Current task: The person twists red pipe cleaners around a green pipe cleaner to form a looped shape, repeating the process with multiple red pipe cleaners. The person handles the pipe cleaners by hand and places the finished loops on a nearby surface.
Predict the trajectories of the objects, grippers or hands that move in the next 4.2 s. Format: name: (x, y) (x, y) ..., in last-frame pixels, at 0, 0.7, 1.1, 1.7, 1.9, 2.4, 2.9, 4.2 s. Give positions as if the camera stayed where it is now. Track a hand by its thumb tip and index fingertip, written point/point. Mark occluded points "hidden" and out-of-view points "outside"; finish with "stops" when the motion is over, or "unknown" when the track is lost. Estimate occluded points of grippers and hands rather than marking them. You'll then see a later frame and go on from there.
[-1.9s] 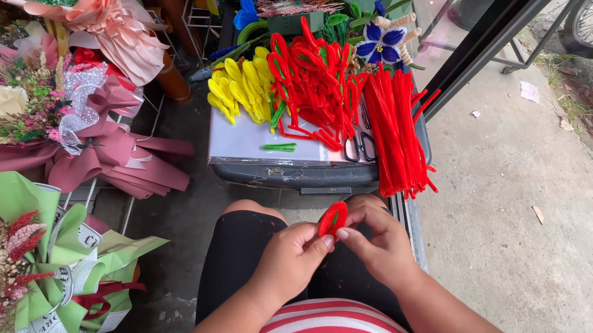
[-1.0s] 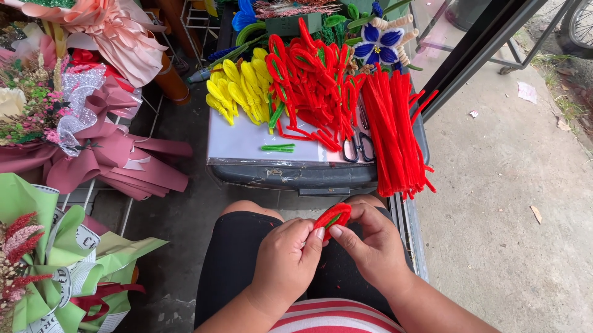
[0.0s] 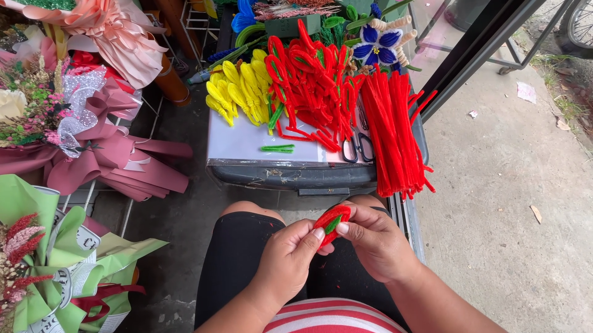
red pipe cleaner loop with green center: (332, 224) (332, 228) (338, 228) (340, 227) (335, 223) (306, 208) (331, 164) hidden
left hand: (320, 230)/(329, 241) (324, 237)/(326, 230) (333, 248)/(328, 251) (338, 247)/(332, 254) (334, 239)/(334, 233) (314, 221)/(317, 221) (289, 220)/(290, 207) (290, 235)/(293, 230)
right hand: (338, 225)/(324, 229) (338, 227)/(332, 223) (341, 218)/(336, 231) (346, 212)/(337, 220) (355, 215)/(341, 184) (311, 240)/(307, 245) (341, 197)/(336, 201) (286, 176)/(284, 164)

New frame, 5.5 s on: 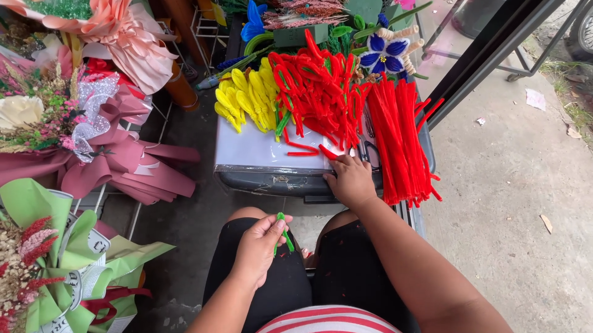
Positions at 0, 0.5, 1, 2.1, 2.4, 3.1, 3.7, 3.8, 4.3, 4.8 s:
folded green pipe cleaner: (283, 231) (294, 231) (308, 241) (317, 256) (314, 255) (295, 243) hidden hidden hidden hidden
short folded red pipe cleaner: hidden (320, 202) (321, 231) (322, 238) (319, 246) (301, 236) (297, 238) (302, 237) (316, 254) (314, 244)
short folded red pipe cleaner: (329, 154) (329, 154) (329, 154) (329, 154) (329, 154) (329, 154) (340, 165) (332, 182) (328, 231) (344, 208)
left hand: (282, 222)/(290, 217) (302, 230)/(304, 224) (313, 231)/(320, 228) (327, 243)/(323, 249) (324, 238)/(319, 249) (303, 222)/(311, 222) (300, 226)/(311, 228) (304, 226)/(315, 227) (319, 237)/(328, 242) (317, 233)/(328, 233)
right hand: (325, 173)/(331, 159) (338, 206)/(332, 199) (328, 213)/(331, 209) (326, 227)/(331, 220) (329, 228)/(323, 223) (322, 220)/(318, 199) (346, 175)/(346, 169) (339, 186)/(344, 175) (322, 214)/(318, 209) (344, 195)/(347, 185)

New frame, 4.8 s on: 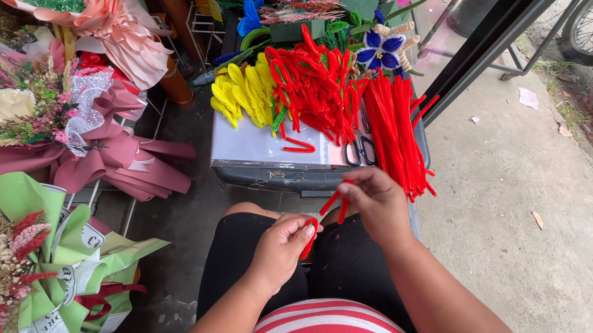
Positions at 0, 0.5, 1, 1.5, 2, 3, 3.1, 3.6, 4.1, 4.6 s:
folded green pipe cleaner: hidden hidden hidden hidden (307, 234) (308, 230) (308, 231) (291, 232) (295, 236) (297, 238)
short folded red pipe cleaner: (309, 238) (316, 232) (309, 248) (313, 242) (311, 220) (309, 218) (308, 218) (294, 223) (299, 229) (301, 230)
short folded red pipe cleaner: (338, 199) (328, 212) (318, 231) (313, 235) (314, 214) (313, 213) (314, 214) (299, 219) (304, 224) (307, 226)
left hand: (312, 227)/(323, 227) (319, 234)/(325, 234) (316, 231)/(321, 241) (314, 227)/(322, 232) (310, 207)/(316, 200) (308, 207)/(321, 208) (306, 206)/(321, 208) (292, 209)/(303, 213) (299, 213)/(311, 217) (300, 214)/(313, 218)
right hand: (339, 190)/(342, 180) (328, 205)/(337, 198) (320, 216)/(315, 211) (319, 222)/(311, 214) (313, 226)/(301, 212) (313, 228)/(300, 242) (313, 228)/(299, 241) (344, 215)/(344, 206) (402, 169)/(399, 169) (400, 172)/(398, 167)

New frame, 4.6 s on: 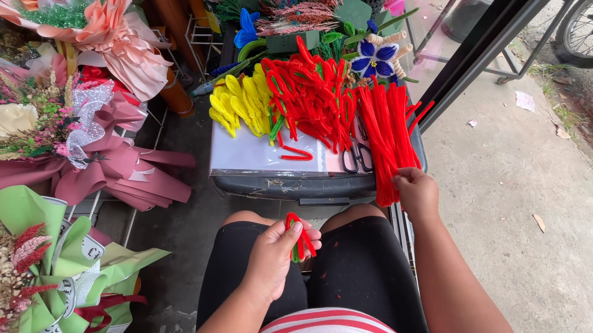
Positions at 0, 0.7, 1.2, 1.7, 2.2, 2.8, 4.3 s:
folded green pipe cleaner: (296, 246) (308, 243) (310, 237) (313, 231) (310, 229) (312, 231) hidden
short folded red pipe cleaner: (299, 238) (310, 246) (316, 244) (314, 238) (312, 237) (315, 239) (317, 241)
short folded red pipe cleaner: (305, 234) (316, 244) (320, 243) (318, 233) (315, 231) (318, 235) (321, 238)
long red pipe cleaner: (398, 134) (406, 129) (303, 150) (405, 172) (391, 269) (366, 274) (341, 252)
left hand: (299, 222)/(311, 225) (315, 234)/(326, 238) (325, 241)/(333, 247) (318, 234)/(329, 239) (316, 231)/(329, 234) (321, 233)/(331, 239) (323, 238)/(333, 243)
right hand: (398, 177)/(396, 173) (370, 193)/(361, 191) (320, 227)/(324, 233) (353, 208)/(336, 201) (332, 235)/(338, 231) (325, 245)/(328, 240) (326, 248)/(327, 237)

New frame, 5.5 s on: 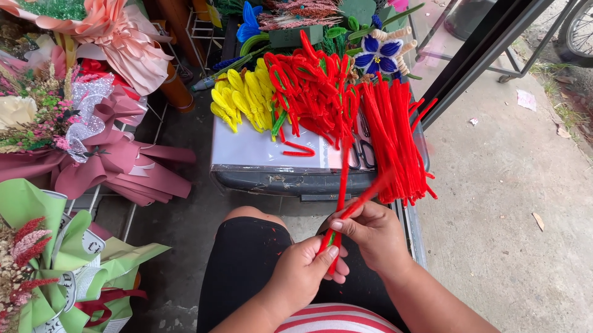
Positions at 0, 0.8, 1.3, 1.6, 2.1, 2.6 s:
short folded red pipe cleaner: (329, 253) (314, 267) (312, 273) (312, 277) (299, 276) hidden
short folded red pipe cleaner: (334, 253) (322, 271) (321, 277) (320, 280) (306, 284) hidden
long red pipe cleaner: (339, 217) (332, 233) (335, 232) (333, 248) (327, 250) (338, 249)
left hand: (336, 248)/(346, 255) (329, 238)/(339, 251) (322, 248)/(320, 253) (330, 254)/(334, 272) (322, 256)/(325, 273) (334, 263)/(329, 273)
right hand: (333, 224)/(336, 222) (340, 235)/(332, 231) (331, 238)/(340, 242) (354, 224)/(344, 217) (361, 245)/(351, 215) (338, 255)/(345, 258)

